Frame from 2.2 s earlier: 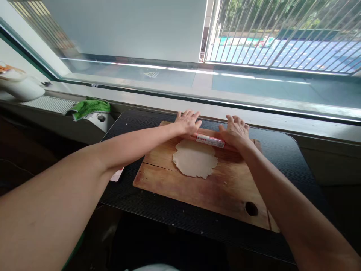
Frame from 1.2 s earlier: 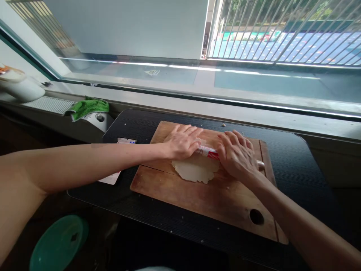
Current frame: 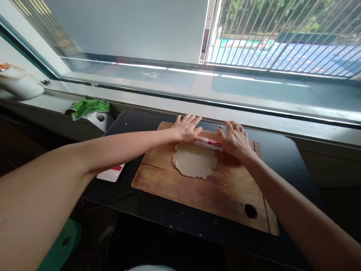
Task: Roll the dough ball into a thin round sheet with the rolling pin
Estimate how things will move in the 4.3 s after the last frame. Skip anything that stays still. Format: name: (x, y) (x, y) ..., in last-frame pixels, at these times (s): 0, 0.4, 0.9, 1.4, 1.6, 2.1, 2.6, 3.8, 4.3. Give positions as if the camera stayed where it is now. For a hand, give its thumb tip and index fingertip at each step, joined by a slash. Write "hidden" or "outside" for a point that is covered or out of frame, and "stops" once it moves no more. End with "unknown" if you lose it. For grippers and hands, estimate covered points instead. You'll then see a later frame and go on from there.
wooden rolling pin with red label: (213, 145) (212, 141) (217, 137) (240, 144) (251, 150) (251, 152) (246, 150) (206, 146) (207, 147)
left hand: (201, 128)/(201, 119) (201, 125)/(202, 115) (199, 104)/(199, 101) (187, 146)/(178, 146) (187, 150)/(183, 150) (192, 150)/(192, 146) (179, 126)/(181, 122) (192, 129)/(192, 119) (192, 132)/(192, 122)
right hand: (219, 130)/(223, 123) (219, 127)/(224, 121) (227, 113)/(229, 110) (251, 140)/(248, 146) (267, 147)/(260, 152) (264, 146)/(259, 152) (256, 147)/(250, 153) (213, 126)/(218, 119) (215, 134)/(218, 128)

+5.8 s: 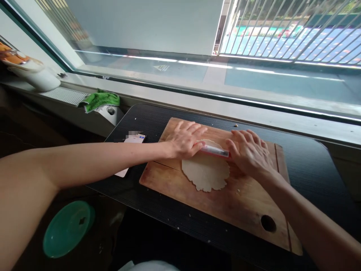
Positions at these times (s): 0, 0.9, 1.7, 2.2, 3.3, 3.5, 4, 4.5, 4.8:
wooden rolling pin with red label: (220, 152) (219, 148) (218, 148) (227, 139) (256, 148) (255, 147) (242, 151) (221, 166) (221, 162)
flat round sheet of dough: (205, 166) (205, 165) (204, 166) (203, 159) (207, 172) (207, 171) (206, 166) (206, 171) (206, 170)
left hand: (203, 137)/(205, 124) (203, 133)/(207, 123) (201, 131)/(204, 121) (191, 109)/(192, 107) (209, 154)/(205, 148) (211, 151)/(209, 143) (195, 118)/(196, 117) (207, 149)/(214, 138) (205, 142)/(209, 130)
right hand: (227, 133)/(228, 126) (227, 133)/(228, 125) (228, 132)/(231, 122) (237, 121)/(236, 125) (278, 150)/(271, 152) (279, 150)/(271, 153) (263, 151)/(257, 158) (234, 150)/(232, 142) (232, 146)/(234, 136)

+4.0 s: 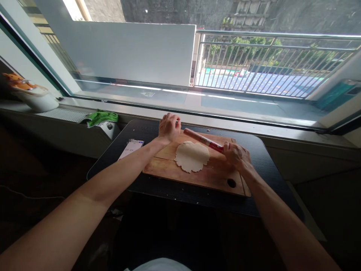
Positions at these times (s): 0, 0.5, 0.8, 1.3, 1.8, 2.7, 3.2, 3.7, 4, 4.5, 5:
wooden rolling pin with red label: (214, 145) (202, 156) (201, 154) (201, 156) (201, 154) (202, 151) (201, 146) (202, 141) (203, 151) (202, 147) (201, 142)
left hand: (181, 124)/(182, 124) (191, 145)/(195, 138) (190, 140)/(192, 134) (190, 143)/(193, 136) (190, 143)/(193, 136) (191, 142)/(193, 133) (191, 136)/(192, 127) (190, 130)/(189, 122) (192, 143)/(195, 134) (190, 137)/(191, 129) (190, 131)/(191, 124)
right hand: (225, 142)/(224, 150) (209, 144)/(207, 140) (207, 141)/(208, 136) (206, 143)/(206, 137) (205, 144)/(204, 137) (208, 140)/(208, 131) (207, 135)/(210, 128) (208, 130)/(212, 123) (207, 139)/(209, 132) (206, 135)/(209, 128) (209, 132)/(212, 125)

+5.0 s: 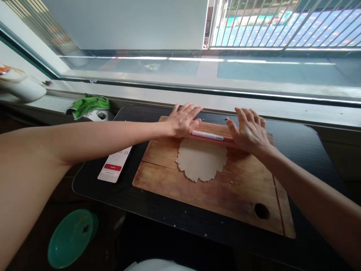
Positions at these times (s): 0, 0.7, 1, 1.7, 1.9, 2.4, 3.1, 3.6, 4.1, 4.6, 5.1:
wooden rolling pin with red label: (215, 139) (213, 145) (213, 133) (252, 140) (254, 145) (255, 146) (254, 145) (255, 146) (250, 148) (209, 161) (211, 158)
flat round sheet of dough: (202, 158) (201, 160) (203, 157) (203, 155) (204, 155) (210, 157) (215, 160) (190, 160) (191, 162) (187, 163) (187, 163)
left hand: (198, 123)/(200, 111) (198, 131)/(198, 119) (197, 112)/(195, 101) (190, 152)/(177, 154) (189, 155)/(185, 153) (189, 151)/(190, 146) (197, 152)/(200, 147) (174, 139)/(179, 133) (180, 167)/(183, 161) (175, 185)/(182, 179) (174, 185)/(182, 181)
right hand: (228, 123)/(234, 111) (226, 128)/(231, 116) (230, 114)/(235, 105) (271, 139)/(266, 144) (281, 149)/(273, 152) (281, 148)/(272, 151) (279, 148)/(272, 152) (280, 149)/(272, 153) (271, 150)/(262, 158) (199, 134)/(201, 132) (184, 131)/(187, 129)

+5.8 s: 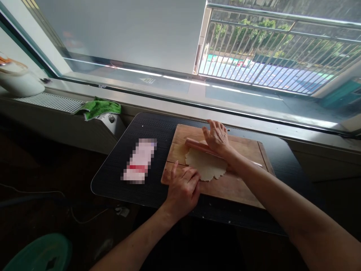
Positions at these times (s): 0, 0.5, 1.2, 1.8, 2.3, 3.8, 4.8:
wooden rolling pin with red label: (220, 154) (220, 156) (220, 152) (219, 160) (219, 154) (230, 146) (254, 160)
flat round sheet of dough: (206, 162) (205, 164) (206, 161) (203, 165) (205, 164) (206, 158) (216, 164)
left hand: (198, 181)/(204, 178) (198, 181)/(204, 178) (201, 182)/(204, 177) (200, 181)/(204, 177) (200, 181)/(204, 177) (194, 153)/(192, 151) (213, 151)/(214, 150)
right hand: (202, 132)/(203, 125) (197, 138)/(198, 128) (197, 133)/(201, 124) (193, 139)/(195, 130) (192, 138)/(193, 127) (226, 135)/(223, 141) (249, 145)/(244, 151)

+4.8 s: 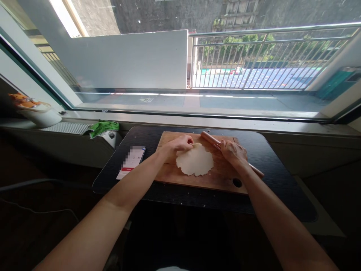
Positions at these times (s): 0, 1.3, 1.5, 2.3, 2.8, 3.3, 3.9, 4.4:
wooden rolling pin with red label: (230, 153) (203, 150) (204, 153) (204, 151) (203, 152) (204, 152) (202, 146) (202, 142)
left hand: (190, 149)/(191, 148) (193, 137)/(189, 130) (194, 143)/(192, 135) (195, 144)/(193, 134) (195, 144)/(194, 135) (196, 143)/(195, 134) (194, 131)/(192, 125) (194, 128)/(191, 124)
right hand: (222, 140)/(223, 147) (207, 140)/(207, 139) (207, 144)/(206, 142) (207, 141)/(207, 143) (206, 143)/(207, 138) (205, 140)/(208, 134) (207, 131)/(211, 126) (209, 131)/(212, 126)

